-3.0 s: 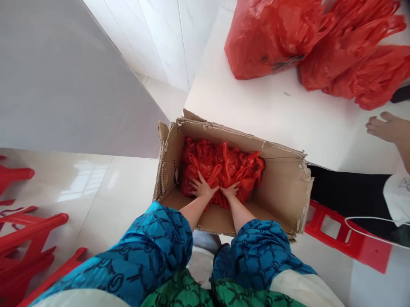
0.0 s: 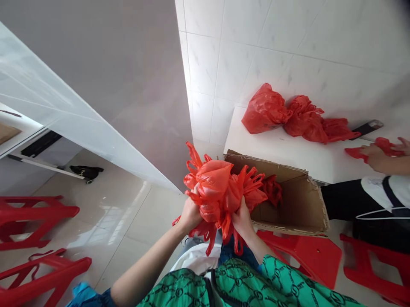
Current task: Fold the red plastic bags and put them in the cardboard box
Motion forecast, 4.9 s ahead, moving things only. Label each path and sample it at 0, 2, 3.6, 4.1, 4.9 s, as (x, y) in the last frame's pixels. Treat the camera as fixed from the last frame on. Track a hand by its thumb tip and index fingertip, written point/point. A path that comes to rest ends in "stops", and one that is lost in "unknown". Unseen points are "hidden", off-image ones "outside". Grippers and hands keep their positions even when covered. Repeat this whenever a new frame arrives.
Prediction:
bundle of red plastic bags: (217, 194) outside (18, 69) stops

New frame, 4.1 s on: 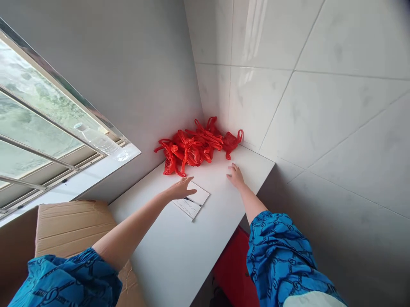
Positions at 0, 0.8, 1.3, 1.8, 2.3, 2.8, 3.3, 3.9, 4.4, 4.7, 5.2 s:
right hand: (228, 174)/(227, 167) outside unknown

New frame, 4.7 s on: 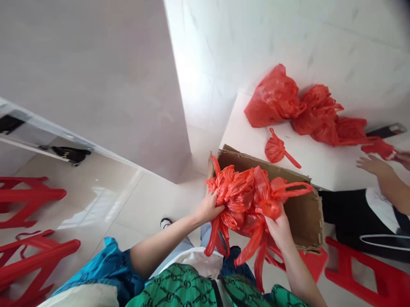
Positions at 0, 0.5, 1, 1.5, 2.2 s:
bundle of red plastic bags: (245, 203) (63, 244) outside outside outside
left hand: (220, 207)/(223, 196) outside/(21, 261) outside outside outside
right hand: (260, 210)/(265, 199) (73, 244)/(87, 226) outside outside outside

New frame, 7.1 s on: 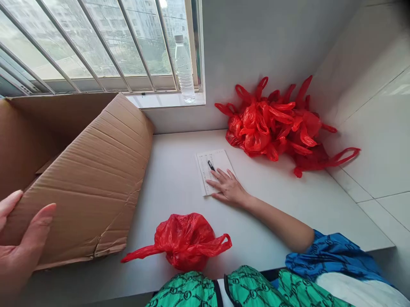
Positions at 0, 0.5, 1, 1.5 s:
red plastic bag: (186, 240) (186, 240) (191, 193) (200, 204)
right hand: (212, 197)/(207, 183) (208, 211)/(203, 193) (224, 175)/(218, 171) (211, 207)/(207, 188)

